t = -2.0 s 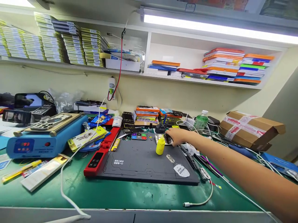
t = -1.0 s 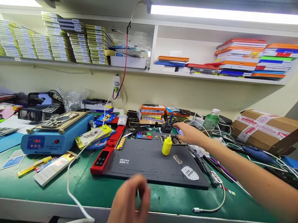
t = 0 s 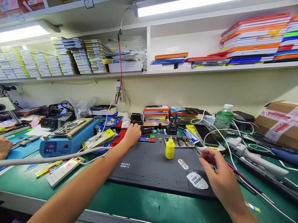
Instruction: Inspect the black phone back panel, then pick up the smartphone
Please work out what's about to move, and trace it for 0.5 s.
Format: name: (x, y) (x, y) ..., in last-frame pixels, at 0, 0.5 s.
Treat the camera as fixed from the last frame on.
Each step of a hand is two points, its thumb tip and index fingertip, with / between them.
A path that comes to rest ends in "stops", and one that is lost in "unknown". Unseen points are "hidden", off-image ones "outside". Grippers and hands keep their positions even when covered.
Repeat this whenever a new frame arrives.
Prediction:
left hand: (143, 136)/(143, 131) (126, 151)/(126, 159)
right hand: (202, 157)/(201, 153) (203, 166)/(205, 162)

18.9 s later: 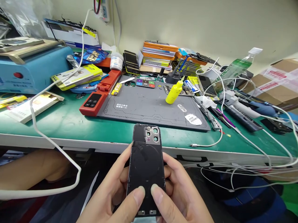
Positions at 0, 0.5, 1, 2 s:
phone back panel, black inside and white outside: (146, 168) (144, 168) (139, 167) (142, 166)
left hand: (142, 179)/(135, 146) (141, 177)/(133, 144) (140, 175)/(130, 145) (141, 173)/(131, 142)

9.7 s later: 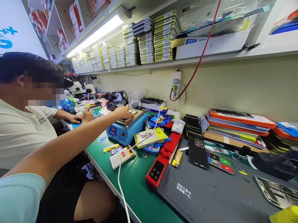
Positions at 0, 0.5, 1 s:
left hand: (131, 114)/(129, 111) (131, 113)/(130, 110) (130, 108)/(128, 105)

